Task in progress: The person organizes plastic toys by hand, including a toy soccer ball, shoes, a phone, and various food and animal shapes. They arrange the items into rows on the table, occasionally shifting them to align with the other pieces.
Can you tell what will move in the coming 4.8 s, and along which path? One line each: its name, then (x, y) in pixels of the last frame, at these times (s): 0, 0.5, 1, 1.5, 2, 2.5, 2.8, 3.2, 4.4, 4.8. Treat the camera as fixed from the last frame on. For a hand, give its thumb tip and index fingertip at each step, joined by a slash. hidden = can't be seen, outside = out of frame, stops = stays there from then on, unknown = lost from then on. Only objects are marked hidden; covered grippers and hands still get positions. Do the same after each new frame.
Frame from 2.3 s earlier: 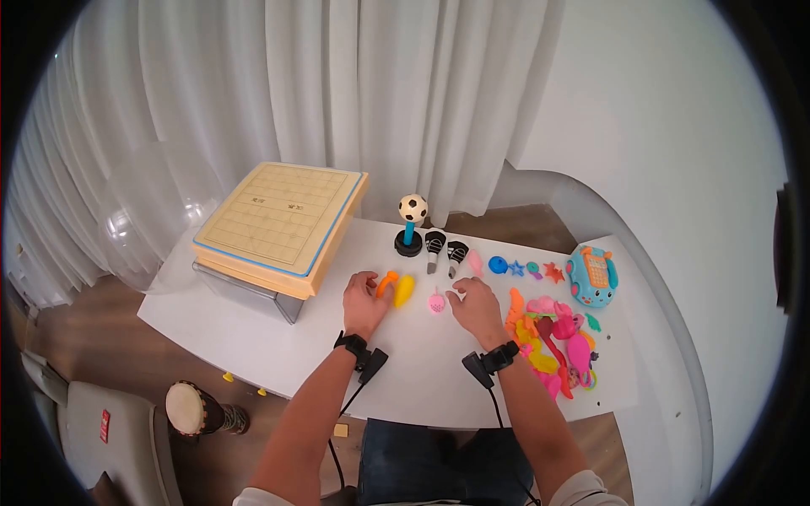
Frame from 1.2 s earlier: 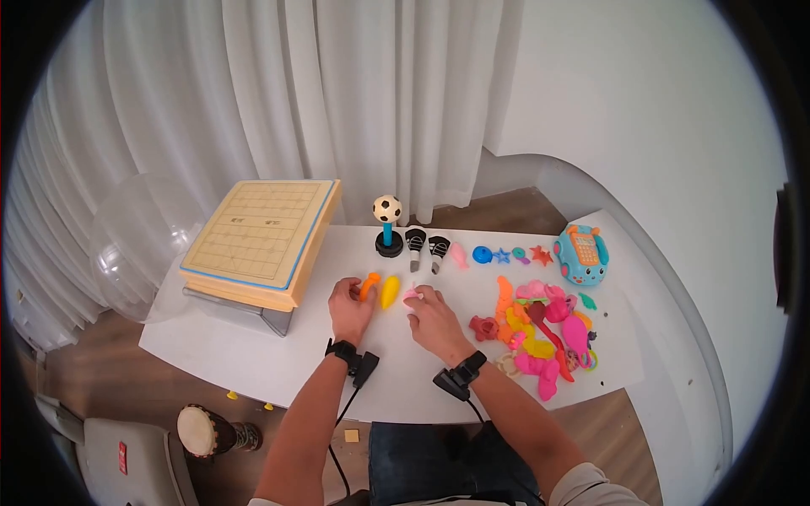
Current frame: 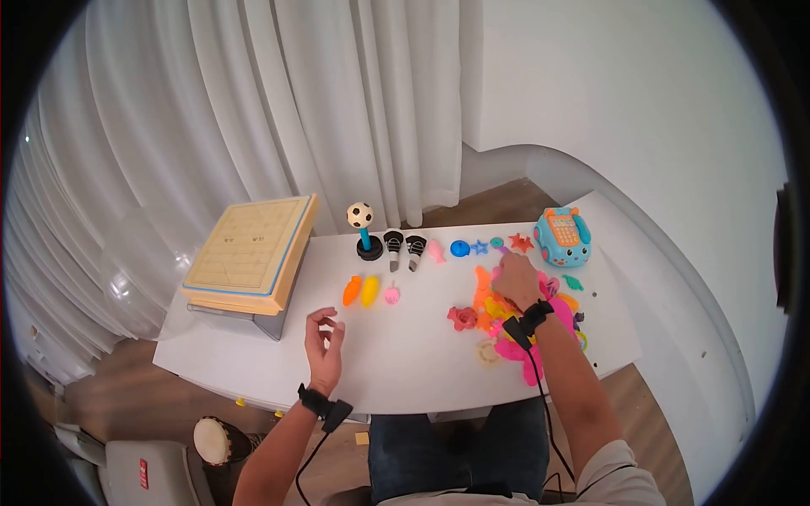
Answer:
red flower-shaped toy: (462, 318) (462, 318) (468, 320) (438, 349) (429, 359) (463, 288) (462, 291) (455, 292) stops
pink paddle-shaped toy mirror: (563, 314) (563, 314) (563, 314) (563, 314) (563, 314) (563, 314) (563, 314) (563, 314) (519, 307) (352, 333)
left hand: (338, 324)/(331, 312) (410, 367)/(410, 349) (463, 331)/(469, 310) (432, 361)/(439, 340) (433, 374)/(436, 355) (458, 298)/(469, 270) (452, 301)/(467, 273) (448, 357)/(464, 328) (431, 343)/(430, 323) (335, 373)/(328, 352)
right hand: (496, 283)/(503, 271) (423, 289)/(431, 272) (507, 278)/(502, 270) (473, 295)/(465, 290) (551, 264)/(548, 260) (592, 283)/(590, 279) (612, 302)/(609, 298) (591, 320)/(586, 311) (508, 320)/(529, 290) (346, 347)/(364, 321)

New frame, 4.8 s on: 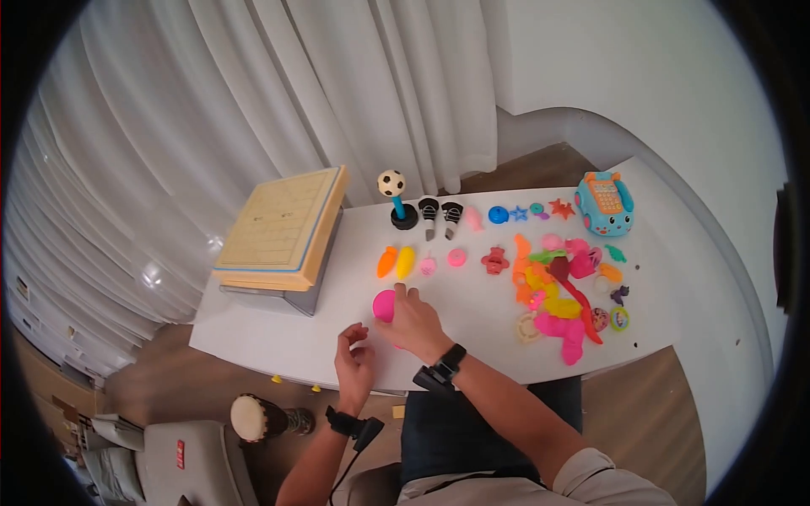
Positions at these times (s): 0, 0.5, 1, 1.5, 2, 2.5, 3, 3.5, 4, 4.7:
small bright pink toy piece: (537, 299) (537, 299) (537, 299) (537, 299) (524, 268) (493, 250) (496, 252) (494, 254) (487, 251) (486, 251)
left hand: (367, 349)/(360, 327) (408, 326)/(360, 296) (392, 320)/(363, 292) (428, 344)/(421, 319) (433, 352)/(428, 326) (433, 350)/(421, 319) stops
right hand: (379, 321)/(398, 294) (403, 324)/(428, 290) (577, 312)/(580, 294) (543, 311)/(532, 296) (527, 273)/(522, 259) (495, 254)/(495, 246) (495, 254)/(496, 254) (482, 272)/(491, 231) (485, 271)/(471, 227) (526, 300)/(514, 288)

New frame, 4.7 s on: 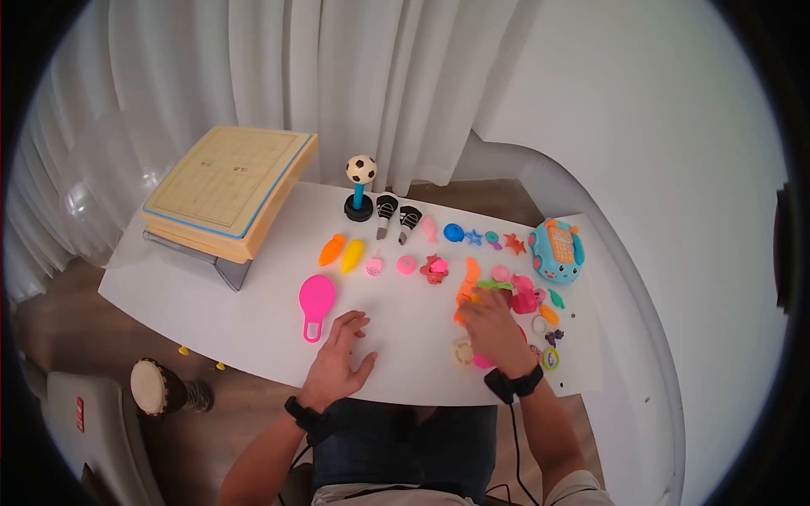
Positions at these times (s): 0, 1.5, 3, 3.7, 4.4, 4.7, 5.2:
orange seahorse mold: hidden (378, 332) (360, 308) (355, 308) stops
orange star mold: hidden (403, 349) (395, 313) (384, 310) stops
right hand: (470, 324)/(462, 310) (425, 365)/(419, 341) (394, 359)/(398, 327) (388, 356)/(388, 324) (465, 293)/(467, 274) (480, 282)/(475, 266) (480, 286)/(476, 277)

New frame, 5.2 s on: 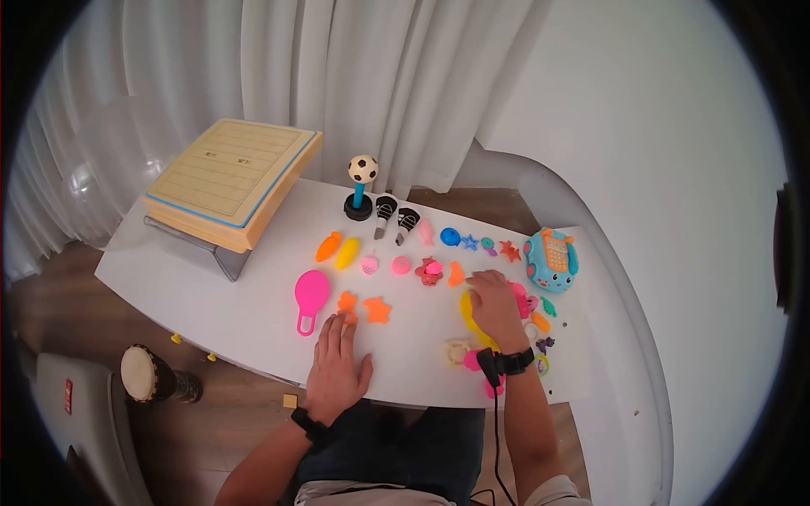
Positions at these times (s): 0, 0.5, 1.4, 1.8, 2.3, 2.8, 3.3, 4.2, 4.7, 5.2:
orange dolphin mold: (456, 273) (456, 273) (407, 309) stops
orange bear-like mold: hidden hidden (477, 300) (474, 302) (469, 303) (446, 296) (437, 319) stops
green toy spoon: hidden hidden (481, 285) (481, 285) (481, 285) (481, 285) (481, 285) (478, 286) (466, 266) (461, 274)
right hand: (474, 289)/(470, 280) (462, 302)/(469, 282) (407, 347)/(404, 324) (471, 316)/(478, 291) (461, 315)/(464, 291) (437, 296)/(447, 284) (440, 307)/(446, 307) (487, 291)/(485, 276) (460, 271)/(466, 267) (471, 278)/(474, 272)

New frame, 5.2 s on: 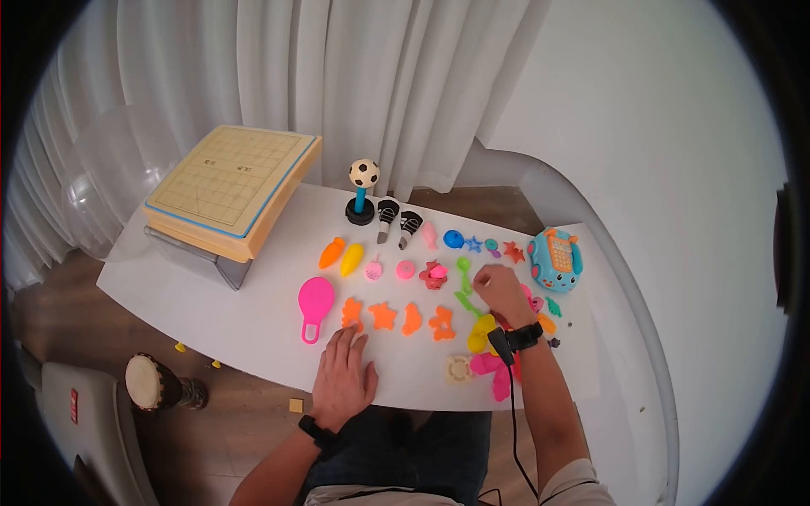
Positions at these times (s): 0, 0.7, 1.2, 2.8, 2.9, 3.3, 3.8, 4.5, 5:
green toy fork: (467, 304) (491, 272) hidden (485, 283) stops
maroon toy popsicle: (504, 305) (504, 305) hidden (501, 310) (501, 309) (511, 299) (522, 285) (506, 274) (506, 285)
right hand: (475, 281)/(478, 275) (490, 267)/(493, 264) (483, 290)/(472, 276) (510, 315)/(499, 304) (509, 316)/(497, 303) (513, 312)/(508, 291) (515, 300)/(518, 285) (499, 277)/(515, 275) (559, 289)/(564, 287)

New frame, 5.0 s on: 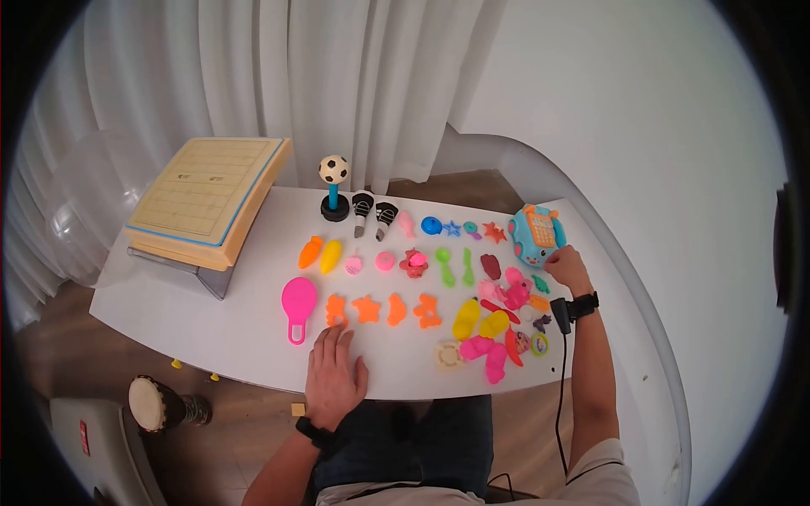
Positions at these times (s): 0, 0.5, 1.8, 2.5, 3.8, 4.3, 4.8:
small orange toy bread: (539, 304) (540, 301) (505, 266) stops
beige toy stove burner: (448, 354) (448, 354) (448, 354) (448, 354) (448, 357) (296, 374) (293, 367)
left hand: (358, 361)/(349, 334) (359, 361)/(352, 334) (360, 361)/(352, 333) (360, 362)/(356, 336) (454, 370)/(437, 342) (311, 388)/(283, 365) (308, 390)/(263, 346)
right hand: (545, 265)/(549, 263) (541, 310)/(541, 295) (523, 277)/(505, 263) (575, 329)/(573, 319) (562, 336)/(564, 325) (565, 335)/(569, 324) (568, 337)/(576, 326)

